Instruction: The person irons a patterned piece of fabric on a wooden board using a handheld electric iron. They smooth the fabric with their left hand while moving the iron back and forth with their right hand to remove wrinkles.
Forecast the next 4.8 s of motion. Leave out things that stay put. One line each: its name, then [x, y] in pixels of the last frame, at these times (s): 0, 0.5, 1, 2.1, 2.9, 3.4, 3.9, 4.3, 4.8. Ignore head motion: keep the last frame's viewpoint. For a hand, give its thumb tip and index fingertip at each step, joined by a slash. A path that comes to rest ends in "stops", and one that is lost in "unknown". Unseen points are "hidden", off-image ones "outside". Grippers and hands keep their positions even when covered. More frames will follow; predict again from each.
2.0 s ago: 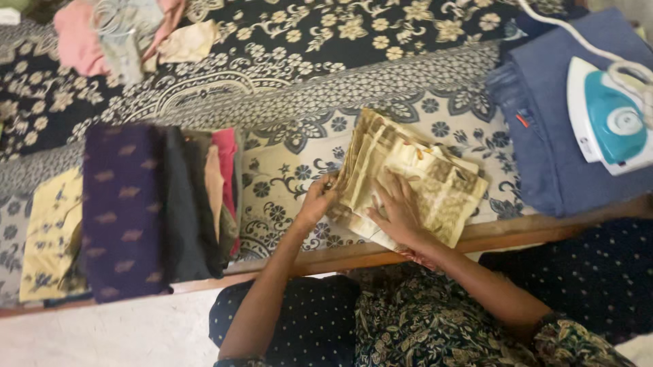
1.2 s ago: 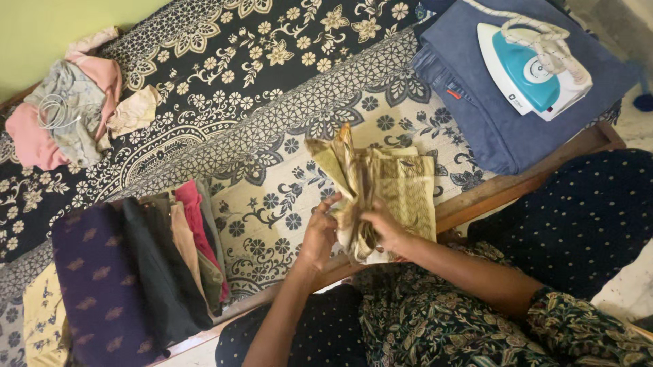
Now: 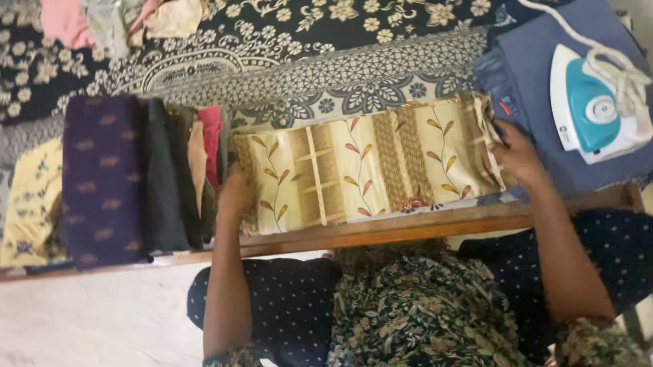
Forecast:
white and teal electric iron: [597, 105] [597, 105] [597, 105] [621, 91] [575, 115] [479, 152] [390, 165] [371, 180] [416, 171]
left hand: [254, 183]/[242, 173] [248, 167]/[231, 159] [294, 171]/[277, 147] [295, 168]/[276, 148] [289, 184]/[278, 155] [279, 187]/[272, 163] [275, 186]/[267, 157] [278, 187]/[268, 165] [275, 188]/[261, 162]
right hand: [492, 146]/[496, 120] [482, 160]/[489, 131] [312, 199]/[312, 167] [580, 115]/outside [578, 129]/[600, 84] [502, 166]/[506, 139] [390, 171]/[383, 142] [390, 190]/[379, 156] [429, 183]/[430, 152]

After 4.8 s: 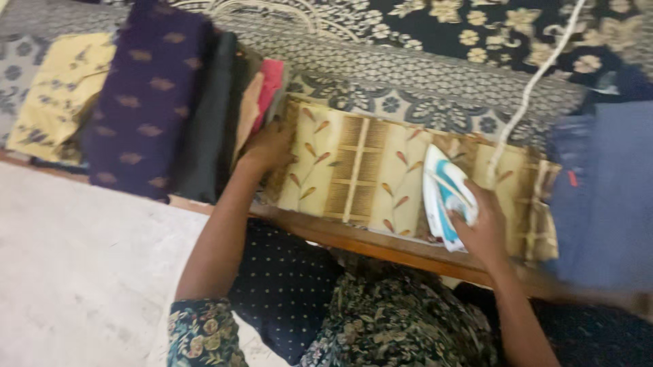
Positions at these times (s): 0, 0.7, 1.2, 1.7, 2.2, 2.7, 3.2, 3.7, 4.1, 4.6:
beige leaf-patterned fabric: [413, 178] [413, 178] [413, 178] [378, 168] [383, 170] [380, 165] [389, 169] stops
white and teal electric iron: [448, 197] [493, 207] [491, 197] [493, 221] [495, 156] [471, 203] [456, 188] [443, 162] [430, 206] [416, 156]
left hand: [294, 162]/[289, 130] [291, 156]/[298, 127] [294, 153]/[278, 125] [260, 136]/[246, 119] [266, 142]/[258, 93] [264, 150]/[276, 126] [269, 147]/[272, 119] [273, 152]/[274, 125] stops
right hand: [453, 212]/[467, 183] [505, 219]/[521, 189] [512, 209]/[527, 182] [514, 231]/[533, 208] [511, 158]/[537, 137] [488, 215]/[506, 189] [472, 201]/[489, 170] [457, 171]/[473, 143] [443, 220]/[456, 187] [429, 165]/[440, 133]

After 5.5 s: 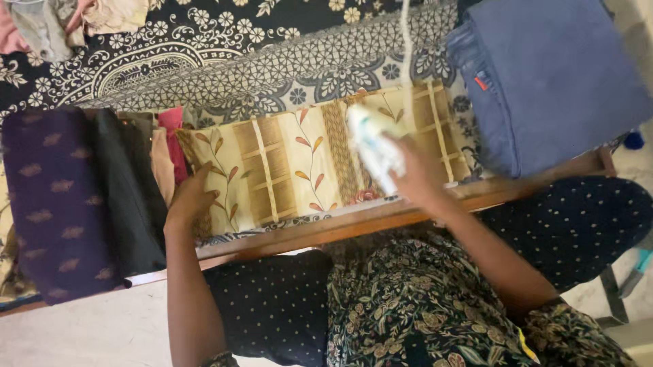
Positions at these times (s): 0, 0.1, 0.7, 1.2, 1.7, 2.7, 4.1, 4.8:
white and teal electric iron: [375, 148] [349, 172] [433, 148] [455, 119] [500, 109] [432, 141] [304, 183] [301, 176]
left hand: [217, 195]/[209, 165] [217, 194]/[209, 162] [211, 200]/[198, 156] [400, 199]/[388, 157] [445, 171]/[447, 137] [298, 184]/[282, 158] [219, 194]/[209, 171] [274, 182]/[262, 172]
right hand: [391, 172]/[385, 135] [368, 195]/[353, 163] [446, 159]/[448, 125] [464, 118]/[459, 87] [520, 126]/[527, 91] [451, 155]/[448, 122] [311, 197]/[312, 153] [305, 191]/[300, 151]

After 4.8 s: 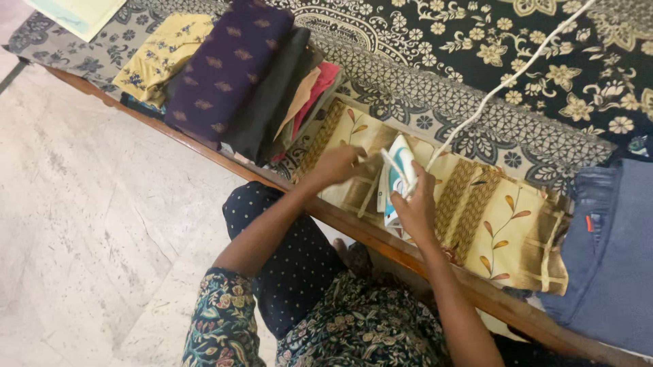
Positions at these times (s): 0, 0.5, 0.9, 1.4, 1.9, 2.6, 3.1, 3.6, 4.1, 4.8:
white and teal electric iron: [400, 181] [441, 221] [437, 218] [412, 220] [391, 177] [393, 208] [344, 185] [392, 195] [427, 189] [390, 143]
left hand: [371, 171]/[365, 157] [326, 193]/[354, 150] [336, 176]/[349, 143] [322, 147]/[329, 118] [326, 147]/[329, 134] [329, 137]/[333, 126] [323, 136]/[338, 118] [341, 137]/[331, 127] [324, 139]/[322, 96] [338, 164]/[347, 119]
right hand: [394, 195]/[415, 163] [441, 232]/[461, 205] [436, 232]/[455, 207] [418, 237]/[422, 205] [398, 183]/[409, 160] [414, 228]/[401, 198] [363, 199]/[345, 173] [405, 218]/[406, 187] [440, 212]/[447, 182] [403, 153]/[403, 124]

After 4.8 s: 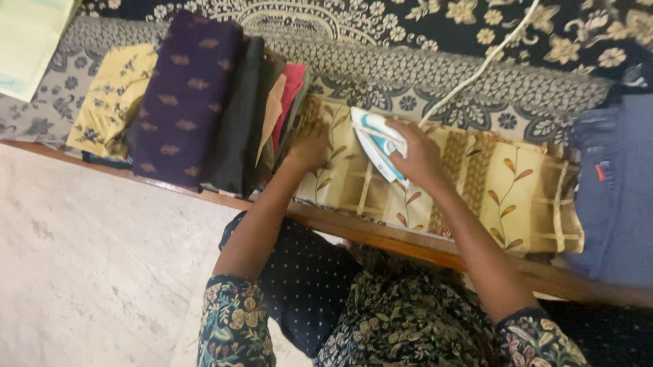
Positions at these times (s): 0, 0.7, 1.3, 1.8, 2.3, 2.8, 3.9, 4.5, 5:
white and teal electric iron: [381, 144] [523, 208] [526, 210] [523, 212] [523, 213] [521, 212] [319, 196] [435, 211] [477, 197]
left hand: [330, 171]/[329, 124] [399, 175]/[401, 155] [396, 156]/[382, 124] [447, 183]/[434, 152] [410, 157]/[395, 127] [317, 167]/[309, 149] [304, 146]/[310, 135] [302, 158]/[312, 135] [298, 158]/[301, 126]
right hand: [396, 152]/[390, 122] [539, 222]/[549, 193] [538, 223]/[548, 194] [536, 223]/[547, 195] [533, 225]/[544, 195] [532, 226]/[541, 195] [347, 201]/[316, 184] [462, 228]/[448, 196] [490, 217]/[496, 184]

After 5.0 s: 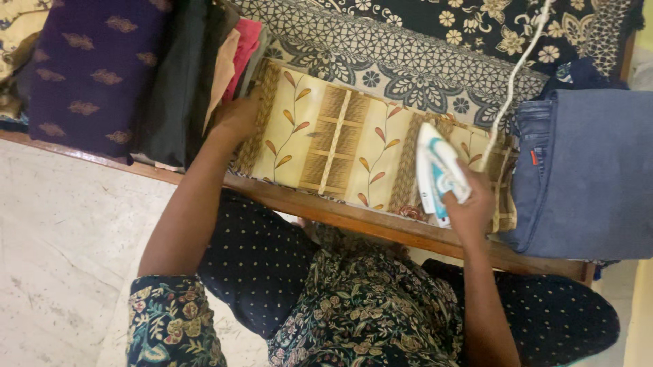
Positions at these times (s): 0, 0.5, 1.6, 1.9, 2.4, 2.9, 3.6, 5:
white and teal electric iron: [440, 173] [316, 148] [455, 144] [463, 162] [292, 167] [310, 161] [442, 162] [491, 175]
left hand: [253, 126]/[256, 89] [247, 124]/[260, 99] [256, 126]/[261, 90] [248, 122]/[262, 90] [261, 104]/[271, 79] [268, 119]/[266, 112] [266, 132]/[266, 112] [446, 177]/[451, 142]
right hand: [450, 192]/[458, 161] [339, 157]/[322, 130] [467, 156]/[480, 128] [472, 176]/[484, 144] [321, 177]/[294, 152] [326, 173]/[313, 143] [454, 174]/[462, 145] [497, 187]/[516, 163]

